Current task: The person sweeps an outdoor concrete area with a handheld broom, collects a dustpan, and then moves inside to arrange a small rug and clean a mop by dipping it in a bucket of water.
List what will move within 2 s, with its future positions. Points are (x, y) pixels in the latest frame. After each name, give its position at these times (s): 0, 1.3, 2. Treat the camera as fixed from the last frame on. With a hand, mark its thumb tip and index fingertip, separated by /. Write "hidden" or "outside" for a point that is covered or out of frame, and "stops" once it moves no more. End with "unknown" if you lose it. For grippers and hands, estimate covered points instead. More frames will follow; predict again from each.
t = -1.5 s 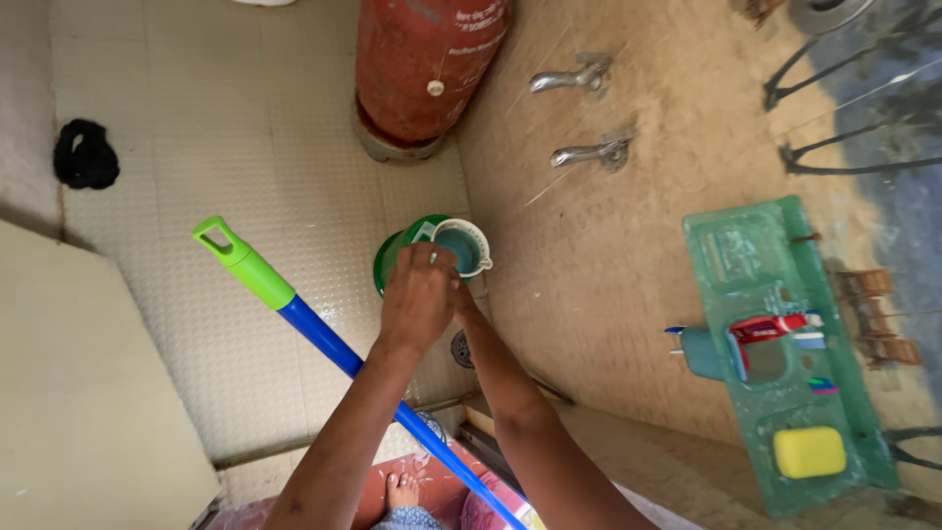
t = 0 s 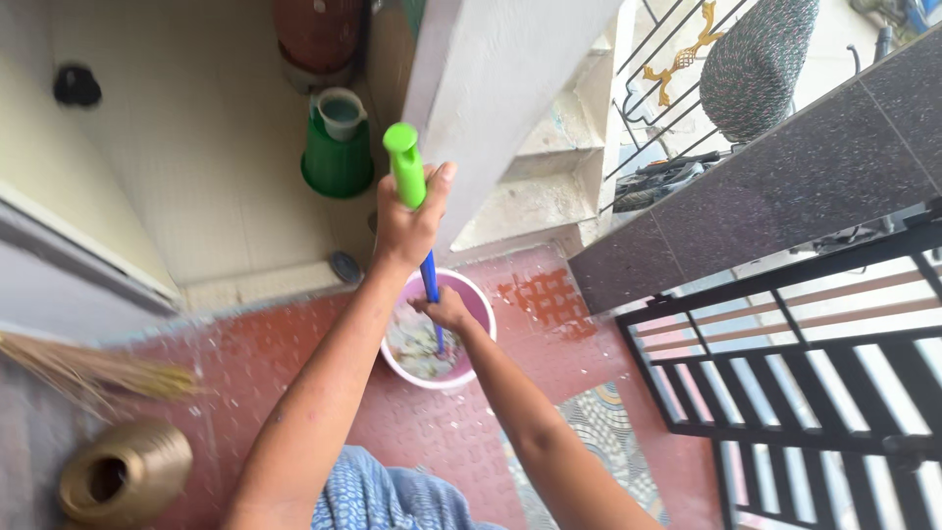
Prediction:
mop with blue and green handle: (427, 268) (489, 497) outside
pink bucket with white rim: (437, 330) (444, 476) outside
left hand: (446, 166)/(430, 207) outside outside
right hand: (411, 304)/(420, 309) (432, 481)/(446, 453) outside

